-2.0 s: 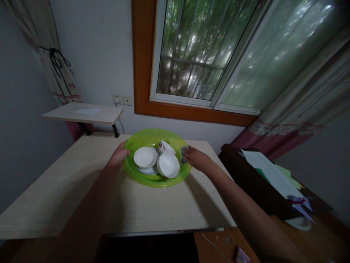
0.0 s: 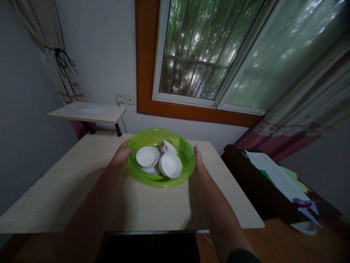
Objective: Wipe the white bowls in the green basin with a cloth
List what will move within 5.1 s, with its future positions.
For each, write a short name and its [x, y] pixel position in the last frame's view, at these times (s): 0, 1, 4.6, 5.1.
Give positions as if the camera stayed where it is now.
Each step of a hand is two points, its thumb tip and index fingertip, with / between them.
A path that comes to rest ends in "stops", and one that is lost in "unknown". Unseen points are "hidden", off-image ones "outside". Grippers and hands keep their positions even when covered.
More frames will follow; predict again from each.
small gray cloth: [192, 152] [191, 161] [190, 155] [188, 159]
right hand: [192, 144]/[181, 143] [199, 154]/[184, 153] [195, 145]/[184, 145] [195, 153]/[185, 152]

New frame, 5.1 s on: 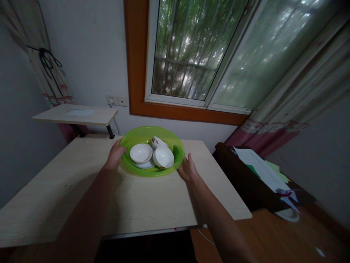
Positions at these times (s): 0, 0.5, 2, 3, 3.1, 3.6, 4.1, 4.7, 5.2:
small gray cloth: [181, 159] [180, 159] [179, 152] [181, 154] [181, 154] [183, 153] [185, 155] stops
right hand: [187, 152]/[178, 151] [189, 158]/[181, 155] [189, 149]/[180, 148] [189, 151]/[181, 150] [189, 151]/[181, 150] [187, 144]/[177, 144] [187, 146]/[177, 146] [190, 147]/[180, 147] [187, 143]/[177, 144]

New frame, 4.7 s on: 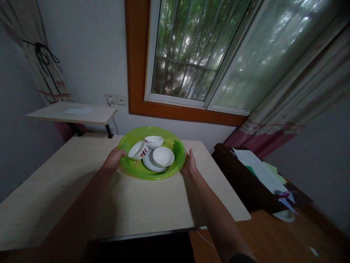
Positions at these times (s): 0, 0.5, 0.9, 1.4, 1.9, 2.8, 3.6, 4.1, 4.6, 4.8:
small gray cloth: [184, 157] [183, 157] [182, 157] [183, 152] [181, 146] [181, 145] [175, 146] [176, 147] [177, 148] [174, 144]
right hand: [189, 148]/[179, 147] [187, 144]/[176, 144] [185, 157]/[181, 156] [186, 155]/[182, 155] [184, 147]/[180, 148] [184, 144]/[181, 149] [175, 148]/[175, 152] [173, 147]/[175, 149] stops

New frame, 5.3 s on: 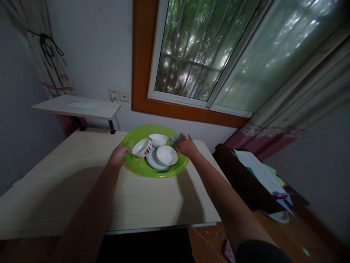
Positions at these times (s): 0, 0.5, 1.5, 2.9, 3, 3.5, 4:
small gray cloth: [176, 142] [178, 145] [179, 147] [179, 151] [177, 149] [181, 154] [176, 171]
right hand: [176, 147]/[176, 146] [177, 146]/[176, 146] [175, 147]/[177, 148] [175, 145]/[180, 152] [175, 145]/[179, 150] [178, 151]/[182, 157] [176, 171]/[175, 172]

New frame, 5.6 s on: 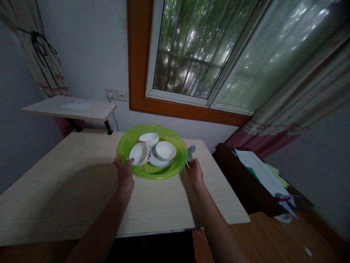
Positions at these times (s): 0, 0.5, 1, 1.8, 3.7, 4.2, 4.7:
small gray cloth: [190, 153] [186, 155] [186, 154] stops
left hand: [132, 158]/[121, 156] [129, 152]/[131, 145] [127, 152]/[129, 145] [127, 153]/[128, 147] [129, 145]/[127, 144] [132, 151]/[131, 143] [133, 147]/[130, 141]
right hand: [194, 157]/[189, 156] [193, 151]/[180, 148] [192, 141]/[178, 145] [190, 140]/[178, 141] [191, 153]/[181, 149] [190, 143]/[180, 142] [188, 149]/[187, 149]

